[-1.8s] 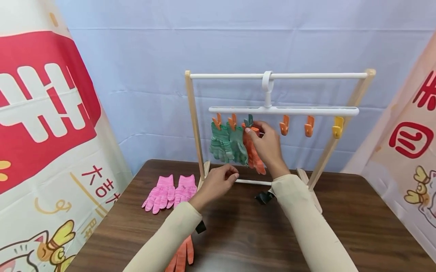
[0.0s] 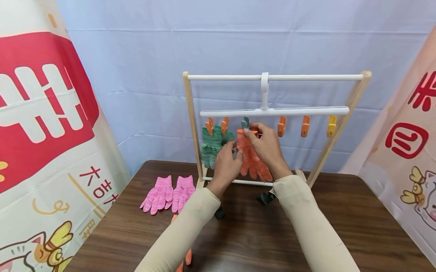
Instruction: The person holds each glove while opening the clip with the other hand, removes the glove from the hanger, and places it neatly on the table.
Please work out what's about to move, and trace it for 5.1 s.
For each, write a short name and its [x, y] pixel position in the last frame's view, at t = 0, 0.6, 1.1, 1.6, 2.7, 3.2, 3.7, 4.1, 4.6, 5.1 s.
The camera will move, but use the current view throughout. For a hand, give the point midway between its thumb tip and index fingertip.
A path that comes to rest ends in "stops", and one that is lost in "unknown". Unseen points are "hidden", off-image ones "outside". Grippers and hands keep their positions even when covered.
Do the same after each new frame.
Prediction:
orange knit glove: [251, 155] [247, 155] [246, 159] [240, 167] [183, 194] [165, 204] [155, 214] [149, 217] [145, 224] [145, 231]
left hand: [244, 145] [246, 144] [246, 146] [242, 155] [194, 179] [175, 189] [162, 196] [155, 199] [151, 207] [150, 214]

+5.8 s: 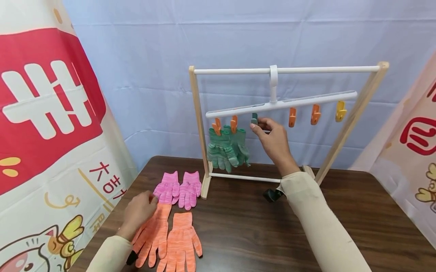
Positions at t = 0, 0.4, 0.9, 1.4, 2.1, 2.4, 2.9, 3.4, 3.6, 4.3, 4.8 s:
orange knit glove: [154, 233] [143, 231] stops
green knit glove: [239, 146] [239, 146] [239, 146] [239, 146] [234, 148] [235, 149] [239, 155] [240, 158] [240, 160] [233, 185] [232, 201]
left hand: [162, 200] [196, 190] [229, 171] [239, 161] [245, 150] [238, 148] [235, 145] [236, 147] [237, 149] [232, 172] [231, 186]
right hand: [257, 123] [257, 126] [252, 135] [243, 131] [237, 126] stops

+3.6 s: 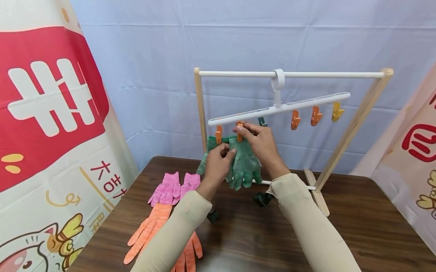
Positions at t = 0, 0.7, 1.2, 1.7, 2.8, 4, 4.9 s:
green knit glove: [244, 162] [237, 187] [235, 203] [230, 215] [221, 227] [227, 232] [227, 232]
green striped knit glove: [208, 151] [208, 151] [208, 151] [208, 151] [208, 151] [208, 151] [229, 161]
left hand: [240, 151] [235, 174] [234, 188] [229, 198] [216, 208] [216, 151] [223, 154]
right hand: [241, 127] [243, 128] [243, 128] [244, 128] [245, 129] [242, 144] [231, 136]

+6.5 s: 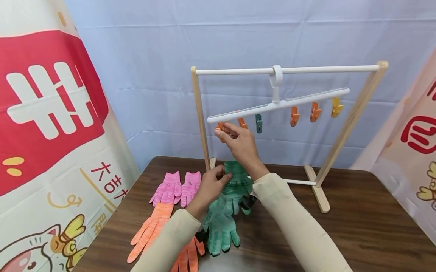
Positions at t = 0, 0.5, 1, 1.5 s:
green striped knit glove: [236, 185] [250, 208] [250, 213] [252, 216]
left hand: [234, 176] [248, 192] [246, 197] [248, 199]
right hand: [224, 127] [225, 130] [227, 133] [240, 135]

